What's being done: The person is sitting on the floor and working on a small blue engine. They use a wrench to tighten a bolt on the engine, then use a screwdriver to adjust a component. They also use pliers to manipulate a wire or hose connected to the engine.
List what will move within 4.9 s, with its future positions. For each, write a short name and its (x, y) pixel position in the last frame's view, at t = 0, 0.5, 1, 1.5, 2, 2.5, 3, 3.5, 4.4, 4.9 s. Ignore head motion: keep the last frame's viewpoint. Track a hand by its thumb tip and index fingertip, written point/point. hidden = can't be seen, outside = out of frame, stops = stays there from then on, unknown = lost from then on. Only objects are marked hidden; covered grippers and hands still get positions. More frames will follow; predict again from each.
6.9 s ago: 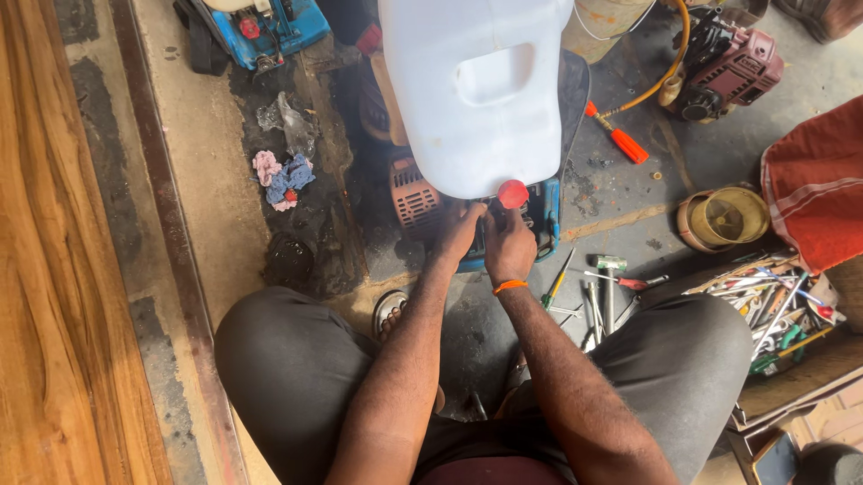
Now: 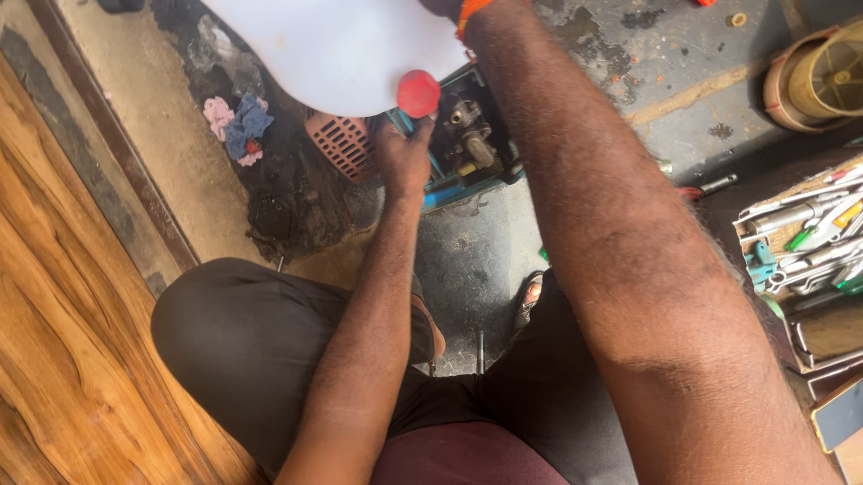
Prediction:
blue engine sprayer with white tank: (378, 54) (387, 56) (363, 122) stops
yellow and green screwdriver: (545, 252) (545, 252) (545, 252) (545, 252) (634, 262) (746, 267) (278, 406) (303, 302) (311, 259) (308, 245)
left hand: (434, 112)/(424, 110) (430, 97)/(416, 93) (437, 97)/(431, 99) (430, 109)/(417, 97) (417, 129)/(402, 118) (420, 113)/(401, 104) (422, 118)/(405, 116) (432, 119)/(418, 119) (423, 122)/(400, 115) (424, 122)/(399, 114)

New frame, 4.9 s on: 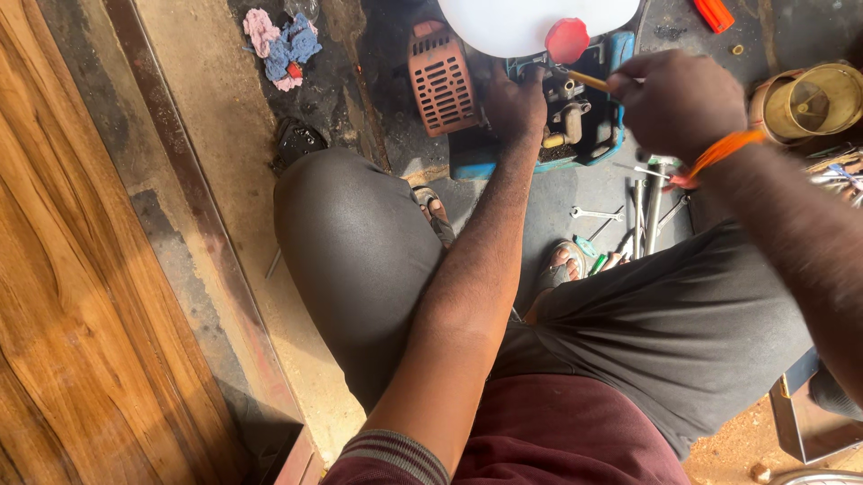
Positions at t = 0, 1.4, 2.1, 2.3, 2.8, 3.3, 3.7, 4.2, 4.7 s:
right hand: (610, 90)/(618, 91) (605, 96)/(627, 92) (602, 91)/(603, 109) (610, 100)/(620, 99) (607, 104)/(615, 114) (606, 99)/(613, 111) (607, 105)/(617, 116) (601, 103)/(605, 115) (600, 96)/(605, 114)

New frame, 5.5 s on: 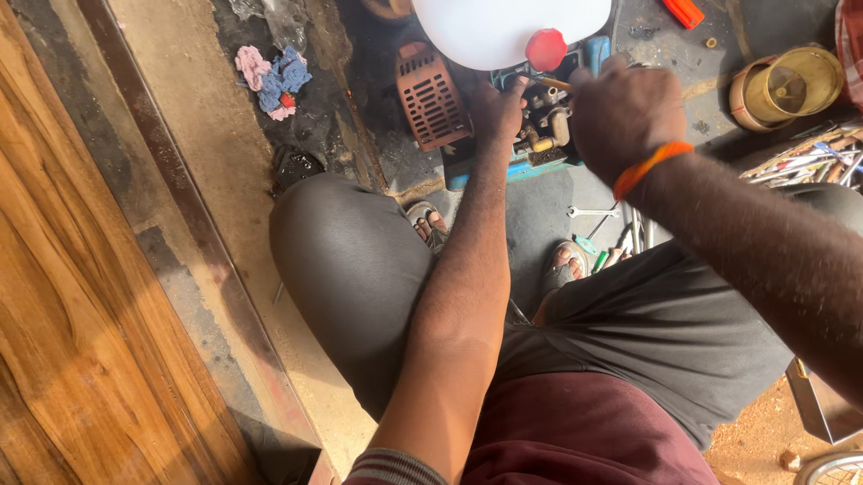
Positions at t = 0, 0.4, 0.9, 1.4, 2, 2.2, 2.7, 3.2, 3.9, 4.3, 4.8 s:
yellow and green screwdriver: (561, 85) (554, 100) (553, 91) (556, 90) (546, 93) (547, 93) (557, 92) (544, 99) stops
left hand: (525, 73)/(511, 76) (524, 75)/(517, 89) (522, 78)/(515, 85) (521, 82)/(507, 65) (527, 74)/(517, 93) (530, 72)/(509, 84) (526, 72)/(507, 92) (523, 71)/(512, 89) stops
right hand: (585, 114)/(596, 106) (572, 122)/(584, 119) (570, 125)/(585, 109) (570, 113)/(585, 104) (567, 125)/(579, 109) (577, 132)/(588, 112) (596, 129)/(580, 95) (569, 126)/(574, 111) (559, 116)/(569, 117) (566, 130)/(568, 115) (554, 102)/(572, 111)

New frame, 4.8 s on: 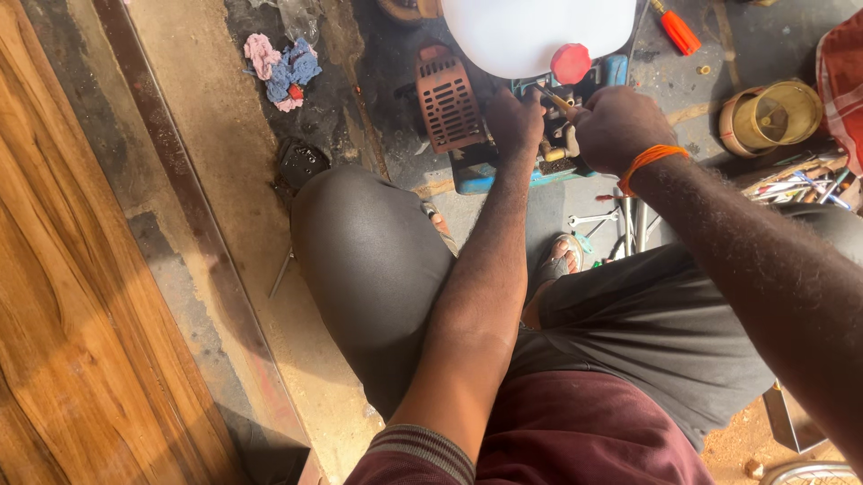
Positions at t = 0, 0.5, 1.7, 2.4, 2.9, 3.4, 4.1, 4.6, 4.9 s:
blue engine sprayer with white tank: (534, 44) (534, 44) (534, 44) (534, 44) outside outside outside outside outside
yellow and green screwdriver: (565, 106) (565, 105) (615, 123) hidden hidden hidden hidden hidden hidden
left hand: (538, 83)/(527, 96) (535, 85)/(524, 90) (540, 78)/(521, 88) (482, 62)/(472, 60) unknown
right hand: (570, 114)/(585, 123) (570, 123)/(589, 133) (647, 151)/(665, 152) (716, 255)/(671, 249) (799, 203)/(815, 173) (766, 179)/(837, 144) (727, 34)/(754, 11) outside (715, 8)/outside

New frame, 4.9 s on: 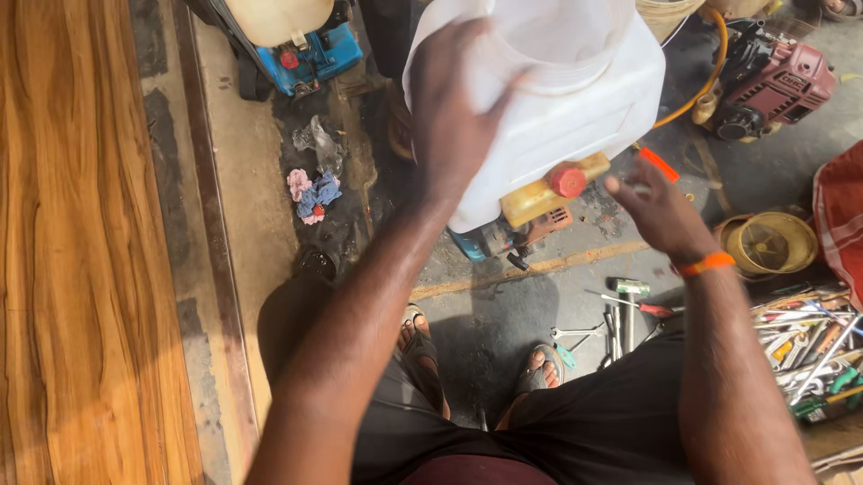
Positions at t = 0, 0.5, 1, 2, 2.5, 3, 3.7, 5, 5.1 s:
blue engine sprayer with white tank: (539, 121) (529, 129) (535, 122) (516, 149) (506, 164) stops
yellow and green screwdriver: hidden hidden hidden (613, 395) (613, 395) (613, 395) (633, 404) (536, 328) (536, 329)
left hand: (519, 83)/(477, 34) (475, 229)/(474, 234) (411, 12)/outside unknown
right hand: (608, 179)/(638, 154) (506, 303)/(512, 271) (703, 302)/(723, 260) (565, 432)/(563, 428) (612, 420)/(614, 425) (598, 389)/(609, 396) (633, 401)/(640, 405) (538, 349)/(543, 343) (538, 350)/(544, 343)

